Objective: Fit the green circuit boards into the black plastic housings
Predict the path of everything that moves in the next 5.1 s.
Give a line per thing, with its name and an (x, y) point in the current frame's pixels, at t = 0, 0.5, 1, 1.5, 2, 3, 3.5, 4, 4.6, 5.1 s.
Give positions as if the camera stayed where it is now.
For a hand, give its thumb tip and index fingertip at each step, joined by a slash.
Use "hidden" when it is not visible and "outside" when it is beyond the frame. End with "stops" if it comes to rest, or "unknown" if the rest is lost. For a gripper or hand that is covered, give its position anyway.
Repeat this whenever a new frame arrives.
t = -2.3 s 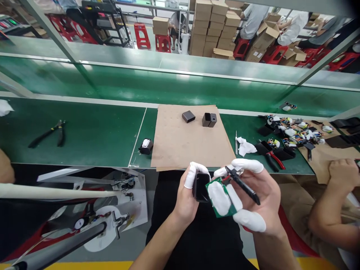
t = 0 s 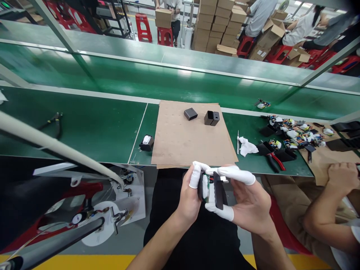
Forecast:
black plastic housing: (201, 187) (200, 187) (201, 187) (201, 187) (201, 186) (201, 186) (200, 184) (200, 183) (208, 170) (203, 171)
green circuit board with black plug cap: (210, 190) (215, 192) (214, 191) (212, 190) (211, 189) (210, 188) (204, 181) (205, 180) (210, 166) (202, 156)
left hand: (198, 163)/(208, 175) (196, 164)/(207, 175) (199, 164)/(210, 175) (198, 164)/(210, 175) (198, 163)/(209, 175) (198, 163)/(208, 175) (195, 162)/(210, 179) (195, 162)/(204, 174) (201, 176)/(199, 159) (202, 167)/(196, 156)
right hand: (210, 203)/(222, 173) (217, 209)/(236, 173) (213, 210)/(233, 174) (213, 209)/(232, 172) (212, 206)/(227, 172) (211, 202)/(224, 173) (203, 198)/(213, 159) (203, 186)/(211, 153) (207, 179)/(218, 144) (205, 159)/(210, 141)

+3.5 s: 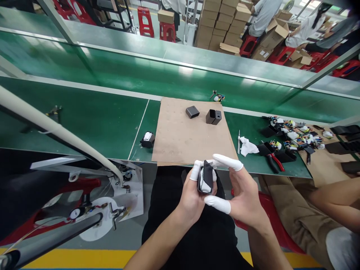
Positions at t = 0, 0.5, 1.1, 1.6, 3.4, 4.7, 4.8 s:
black plastic housing: (202, 182) (202, 181) (211, 168) (205, 170) (204, 133) (183, 151) (181, 150)
green circuit board with black plug cap: (206, 179) (206, 178) (212, 165) (204, 154) hidden (188, 144) (186, 144)
circuit board with yellow transformer and plug cap: (219, 98) (219, 98) (219, 98) (219, 98) (220, 133) (212, 140) (212, 140)
left hand: (198, 160)/(212, 178) (197, 160)/(206, 173) (204, 174)/(201, 157) (205, 165)/(198, 154) (194, 129)/(197, 126) (190, 151)/(181, 141) (190, 150)/(182, 139)
right hand: (205, 196)/(216, 157) (205, 184)/(213, 151) (209, 177)/(221, 143) (207, 158)/(212, 140) (230, 134)/(228, 130) (189, 151)/(189, 141) (190, 150)/(189, 141)

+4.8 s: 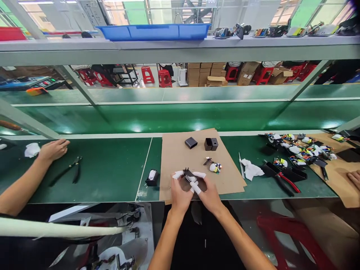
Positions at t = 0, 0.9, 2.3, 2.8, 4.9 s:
black plastic housing: (186, 184) (197, 180) (211, 180) (202, 179) (197, 166)
green circuit board with black plug cap: (190, 177) (198, 174) hidden (203, 173) hidden
left hand: (194, 182)/(185, 173) (164, 175)/(174, 170) (173, 174)/(176, 171) (174, 175)/(176, 172) unknown
right hand: (193, 183)/(192, 174) (200, 187)/(196, 179) (211, 184)/(211, 174) (203, 185)/(201, 179) (198, 177)/(199, 171)

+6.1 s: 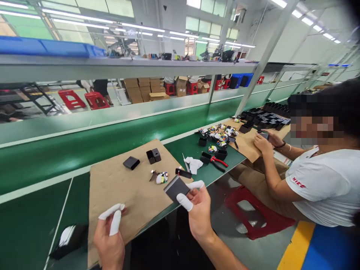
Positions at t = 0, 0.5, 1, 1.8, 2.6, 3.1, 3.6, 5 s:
black plastic housing: (177, 191) (175, 202) (176, 204) (149, 200) (151, 206) (150, 207) (153, 196) hidden
green circuit board with black plug cap: (182, 177) (181, 189) (177, 186) hidden hidden hidden (153, 184) hidden
left hand: (119, 210)/(118, 206) (121, 210)/(121, 209) (121, 211)/(121, 209) (120, 214)/(122, 212) (121, 215)/(123, 213) (122, 214)/(123, 212) (122, 215)/(123, 213) (126, 221)/(125, 222)
right hand: (176, 198)/(191, 187) (176, 211)/(192, 195) (184, 201)/(181, 192) (158, 205)/(153, 200) (157, 202)/(154, 196) (158, 206)/(154, 205) (157, 200)/(157, 187) unknown

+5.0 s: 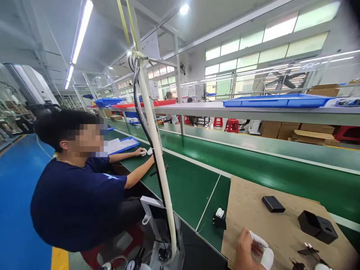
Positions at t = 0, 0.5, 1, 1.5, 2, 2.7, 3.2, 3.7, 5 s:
black plastic housing: hidden hidden outside outside (336, 190) (352, 191) stops
green circuit board with black plug cap: hidden hidden outside (348, 209) (339, 181) (352, 187) stops
black plastic housing: (326, 230) (326, 230) (326, 230) (326, 230) (326, 230) (331, 223) outside (290, 255) outside

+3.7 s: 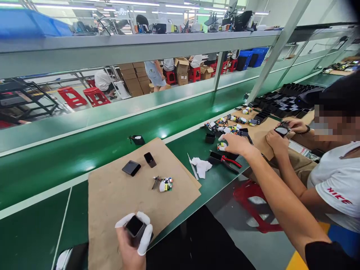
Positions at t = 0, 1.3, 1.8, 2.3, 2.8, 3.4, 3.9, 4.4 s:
black plastic housing: (136, 228) (162, 258) outside outside outside outside outside outside
green circuit board with black plug cap: (223, 146) (172, 247) (193, 257) outside outside outside (231, 260) outside
left hand: (149, 221)/(135, 219) (184, 257)/(172, 242) outside/(166, 260) outside outside outside outside outside
right hand: (221, 147)/(219, 143) (198, 259)/(193, 236) outside/(196, 215) outside outside outside (237, 231)/(219, 215) outside

